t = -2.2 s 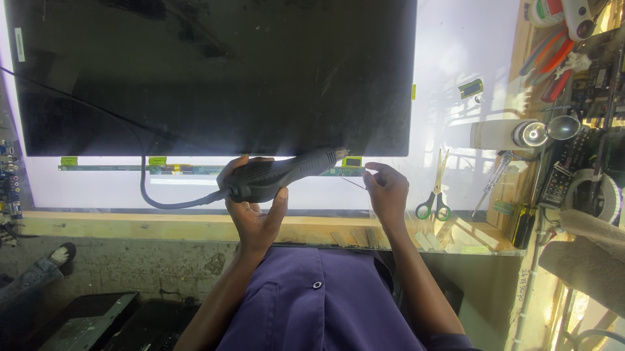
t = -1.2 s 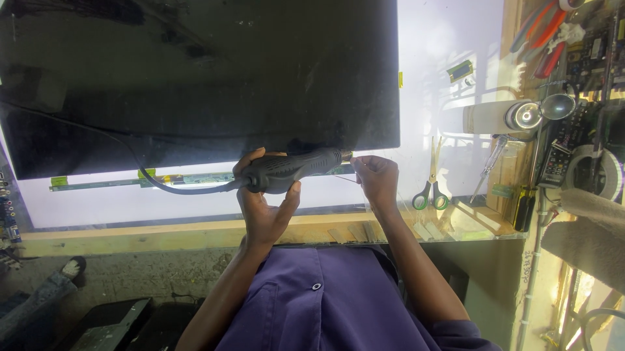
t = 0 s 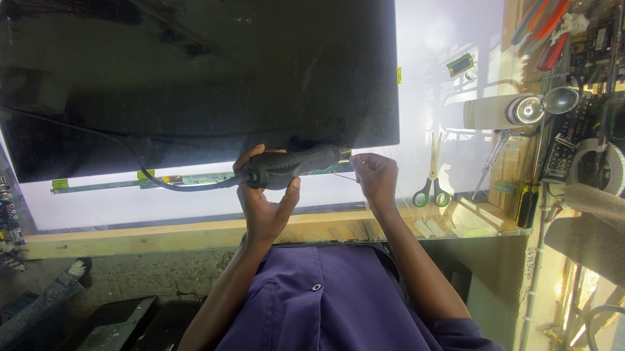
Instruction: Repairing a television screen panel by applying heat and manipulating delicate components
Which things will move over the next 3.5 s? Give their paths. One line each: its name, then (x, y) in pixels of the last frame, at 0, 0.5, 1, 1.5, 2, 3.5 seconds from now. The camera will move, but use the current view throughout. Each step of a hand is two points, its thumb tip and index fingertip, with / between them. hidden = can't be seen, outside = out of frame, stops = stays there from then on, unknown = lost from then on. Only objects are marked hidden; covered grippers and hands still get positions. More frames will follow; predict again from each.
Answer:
black hot air gun: (288, 166) (285, 166) (283, 166) (280, 167) (278, 168) (273, 171)
left hand: (298, 181)/(260, 148) (294, 182)/(258, 150) (294, 183)/(257, 152) (291, 183)/(254, 152) (288, 185)/(250, 154) (284, 187)/(244, 158)

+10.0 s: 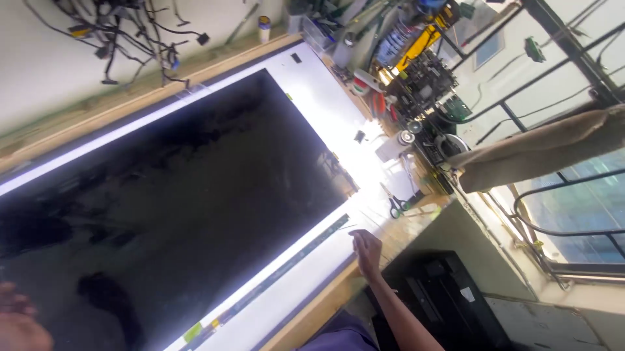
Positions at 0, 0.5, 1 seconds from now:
right hand: (357, 233)/(349, 236) (416, 165)/(413, 169) (416, 157)/(415, 156)

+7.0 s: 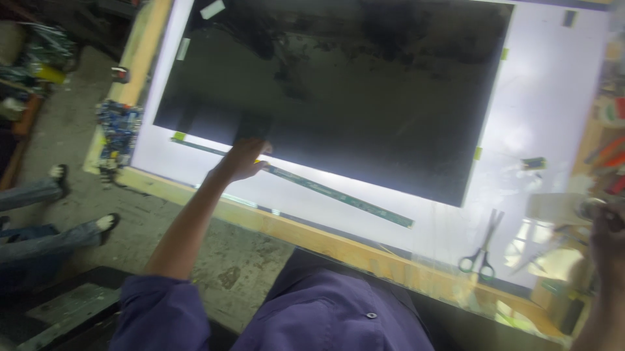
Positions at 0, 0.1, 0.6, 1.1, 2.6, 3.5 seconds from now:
long green circuit board strip: (337, 195) (335, 195) (322, 194) (315, 203) (274, 206) (275, 205)
left hand: (267, 164)/(268, 152) (271, 167)/(276, 154) (308, 198)/(310, 188) (301, 205)/(304, 197) (323, 223)/(302, 214) (318, 221)/(302, 215)
right hand: (597, 208)/(595, 206) (614, 213)/(614, 231) (598, 208)/(603, 207) (593, 206)/(592, 212) (326, 219)/(325, 221) (320, 217)/(322, 222)

